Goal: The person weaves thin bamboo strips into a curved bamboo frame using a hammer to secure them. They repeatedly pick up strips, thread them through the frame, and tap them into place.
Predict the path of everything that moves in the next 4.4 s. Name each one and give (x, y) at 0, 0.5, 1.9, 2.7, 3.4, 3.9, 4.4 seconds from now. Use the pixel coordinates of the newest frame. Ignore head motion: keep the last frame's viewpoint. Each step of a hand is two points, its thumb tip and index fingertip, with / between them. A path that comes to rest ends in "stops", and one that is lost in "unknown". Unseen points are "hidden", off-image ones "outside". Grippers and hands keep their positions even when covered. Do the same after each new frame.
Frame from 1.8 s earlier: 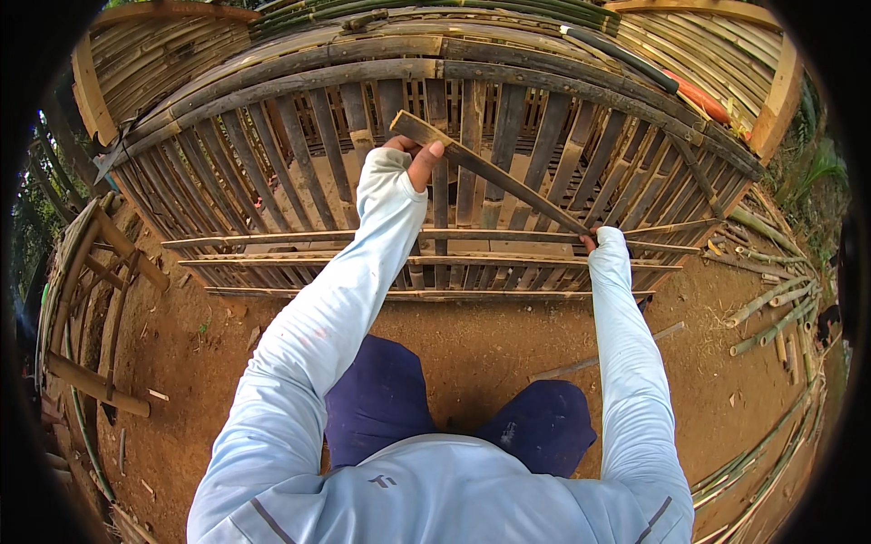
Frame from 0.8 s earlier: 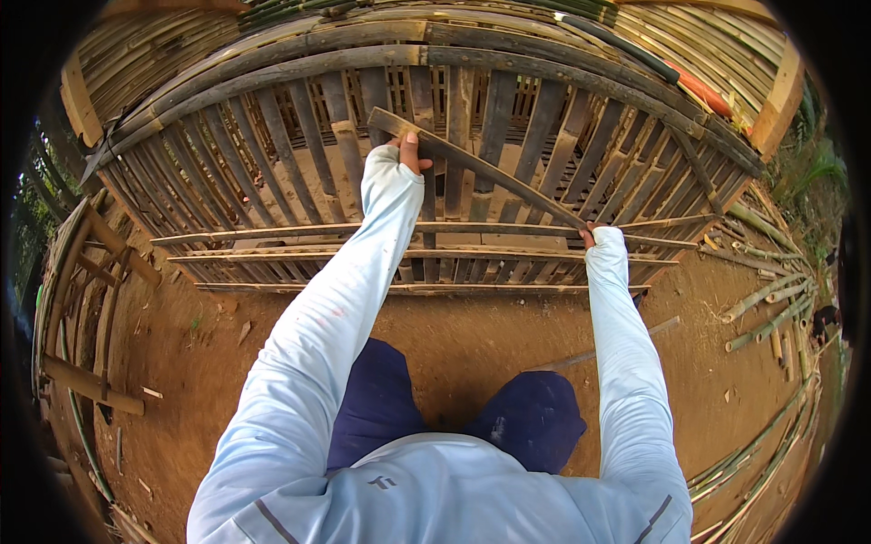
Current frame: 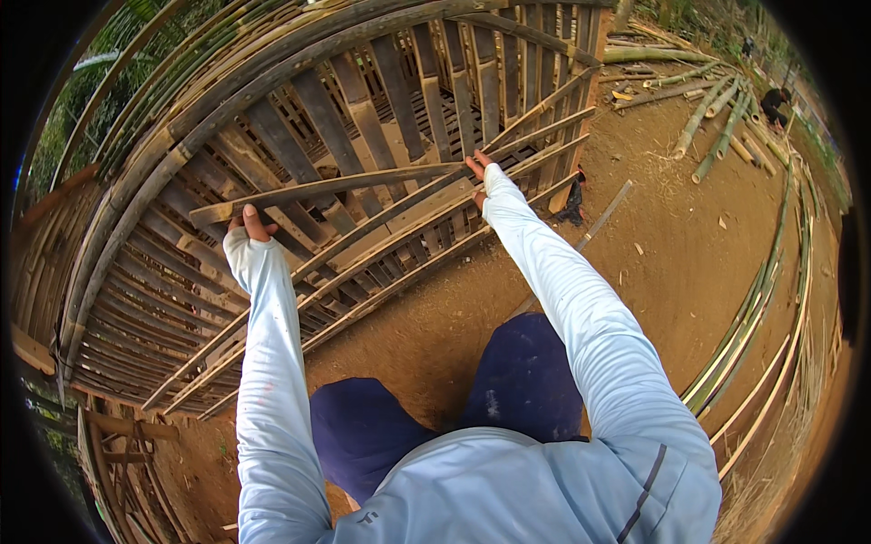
long flat bamboo strip: (388, 175) (395, 174) (395, 179) (391, 185) (388, 186) (389, 186) (373, 187)
left hand: (248, 203)/(257, 211) (253, 191)/(234, 203) (233, 223)/(232, 233) (234, 227)/(249, 236) (257, 230)/(264, 238) (262, 236)/(278, 237) (271, 227)/(290, 232)
right hand: (477, 193)/(473, 156) (471, 176)/(474, 145) (447, 211)/(453, 164) (460, 216)/(458, 165) (453, 199)/(460, 162) (459, 218)/(452, 166) (458, 211)/(469, 157)

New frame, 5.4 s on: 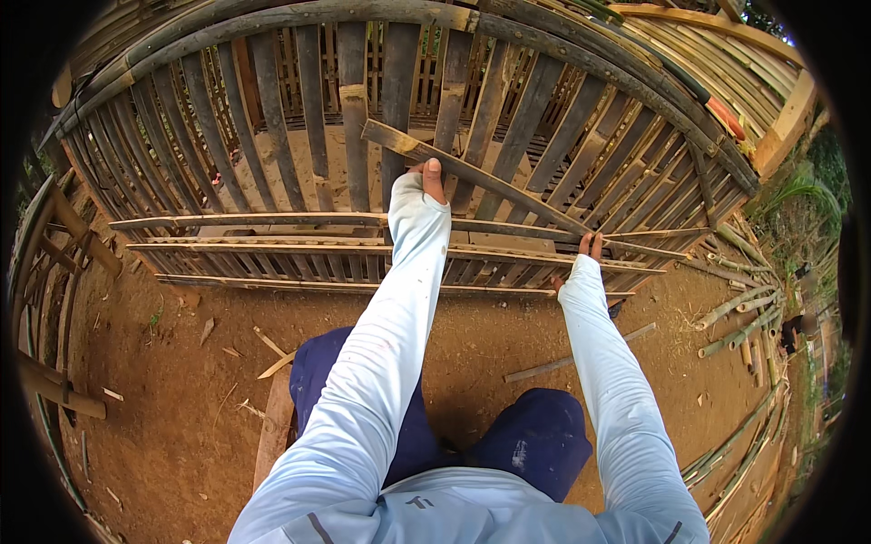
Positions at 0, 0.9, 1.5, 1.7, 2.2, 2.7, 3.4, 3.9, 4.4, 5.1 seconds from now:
left hand: (436, 158)/(434, 172) (437, 157)/(430, 175) (423, 156)/(429, 174) (429, 160)/(432, 176) (423, 157)/(406, 171) (428, 154)/(393, 156) (434, 159)/(418, 161) (441, 156)/(431, 160) (440, 155)/(431, 164) (424, 151)/(414, 155)
right hand: (548, 266)/(590, 233) (548, 271)/(590, 234) (544, 281)/(581, 245) (552, 272)/(592, 237) (534, 259)/(574, 229) (539, 269)/(569, 227) (557, 265)/(558, 233) (548, 266)/(576, 230) (546, 272)/(574, 227) (558, 269)/(590, 226)

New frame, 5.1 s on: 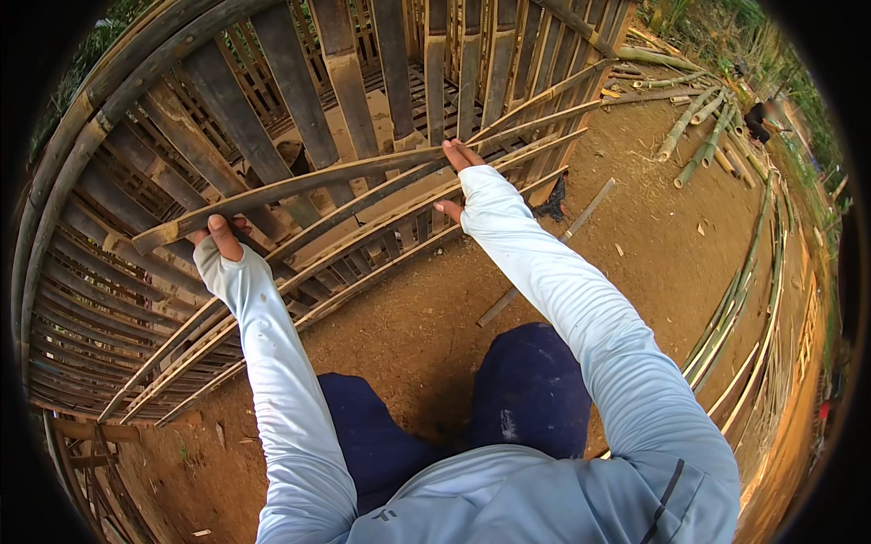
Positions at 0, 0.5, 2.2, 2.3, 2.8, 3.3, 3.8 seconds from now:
long flat bamboo strip: (365, 167) (342, 170) (343, 165) (343, 165) (343, 163) (347, 162) (359, 164)
left hand: (209, 214)/(219, 212) (219, 207)/(235, 210) (242, 201)/(215, 194) (241, 201)/(212, 198) (235, 198)/(225, 202) (240, 196)/(241, 201) (242, 203)/(239, 208)

